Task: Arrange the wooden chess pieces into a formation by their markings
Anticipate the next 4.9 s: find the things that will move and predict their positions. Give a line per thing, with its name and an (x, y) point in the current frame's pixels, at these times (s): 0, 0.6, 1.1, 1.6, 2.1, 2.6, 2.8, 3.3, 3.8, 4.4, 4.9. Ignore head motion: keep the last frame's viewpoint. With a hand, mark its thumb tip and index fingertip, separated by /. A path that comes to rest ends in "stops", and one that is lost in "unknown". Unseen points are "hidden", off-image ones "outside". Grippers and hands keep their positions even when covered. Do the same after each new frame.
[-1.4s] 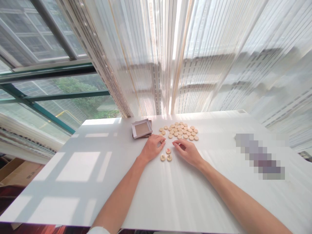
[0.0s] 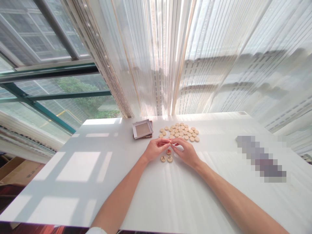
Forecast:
round wooden chess piece with black character: (171, 143) (171, 143) (171, 142) (174, 140) (175, 137) (176, 140) stops
left hand: (170, 146)/(171, 142) (170, 145)/(170, 143) (170, 146)/(170, 142) (172, 149)/(172, 147) (175, 138)/(175, 137) (176, 141)/(176, 139) (176, 141)/(176, 140) (176, 141)/(177, 140) (176, 141)/(176, 140) (176, 141)/(177, 139) (176, 141)/(174, 140)
right hand: (173, 146)/(169, 143) (173, 146)/(170, 143) (174, 145)/(172, 143) (176, 143)/(174, 140) (177, 139)/(176, 138) (178, 142)/(176, 140) (179, 142)/(176, 140) (179, 141)/(177, 140) (180, 140)/(177, 139) (179, 142)/(176, 138) (179, 142)/(178, 141)

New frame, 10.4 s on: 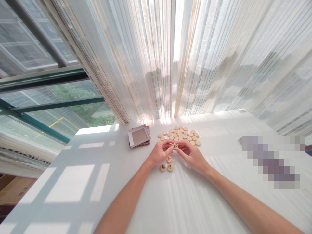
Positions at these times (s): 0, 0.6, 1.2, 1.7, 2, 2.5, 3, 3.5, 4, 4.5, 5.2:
left hand: (175, 148)/(176, 144) (177, 150)/(176, 144) (179, 154)/(178, 147) (179, 153)/(178, 146) (179, 152)/(178, 146) (177, 149)/(178, 144) (177, 148)/(177, 144) (177, 147)/(176, 145) stops

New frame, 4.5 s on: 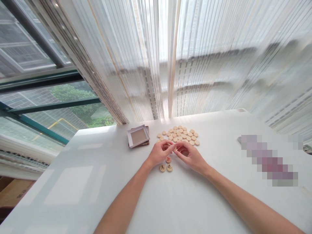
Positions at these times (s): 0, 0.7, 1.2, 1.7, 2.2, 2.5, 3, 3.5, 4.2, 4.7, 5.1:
round wooden chess piece with black character: (175, 148) (174, 149) (174, 158) (172, 181) (170, 180) stops
left hand: (175, 147)/(175, 146) (173, 146)/(175, 146) (171, 143)/(172, 145) (170, 141)/(171, 143) (170, 141)/(171, 143) (170, 141)/(172, 143) (170, 141)/(172, 143) (170, 142)/(171, 143) (170, 141)/(171, 144) (168, 170)/(170, 158) (168, 176)/(171, 159)
right hand: (176, 151)/(175, 147) (176, 152)/(174, 149) (176, 160)/(173, 158) (178, 185)/(172, 185) (177, 182)/(171, 183) (177, 182)/(170, 180) (178, 182)/(169, 178) (178, 182)/(169, 177) (197, 143)/(195, 140) stops

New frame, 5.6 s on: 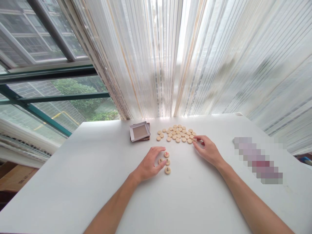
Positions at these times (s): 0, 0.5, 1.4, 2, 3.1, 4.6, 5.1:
round wooden chess piece with black character: (195, 140) (195, 141) (181, 156) (177, 156) (178, 158) (178, 158) (180, 156)
left hand: (165, 162)/(167, 149) (164, 158)/(166, 151) (180, 158)/(183, 153) (175, 160)/(179, 154) (176, 160)/(178, 159) stops
right hand: (194, 142)/(194, 138) (195, 143)/(194, 141) (184, 158)/(182, 155) (181, 160)/(179, 155) (181, 161)/(178, 157) (183, 159)/(178, 155) (184, 157)/(180, 156)

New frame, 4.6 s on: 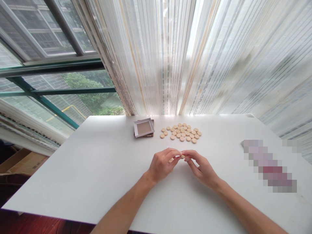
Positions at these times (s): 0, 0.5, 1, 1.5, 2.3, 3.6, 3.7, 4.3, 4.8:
left hand: (179, 158)/(182, 155) (180, 160)/(184, 156) (181, 161)/(183, 155) (181, 161)/(184, 156) (182, 162)/(182, 155) stops
right hand: (187, 159)/(182, 154) (188, 156)/(184, 155) (186, 159)/(185, 154) (187, 157)/(187, 155) (186, 159)/(186, 157) (186, 161)/(184, 155) (186, 161)/(185, 156) (186, 159)/(188, 160) (187, 160)/(186, 156)

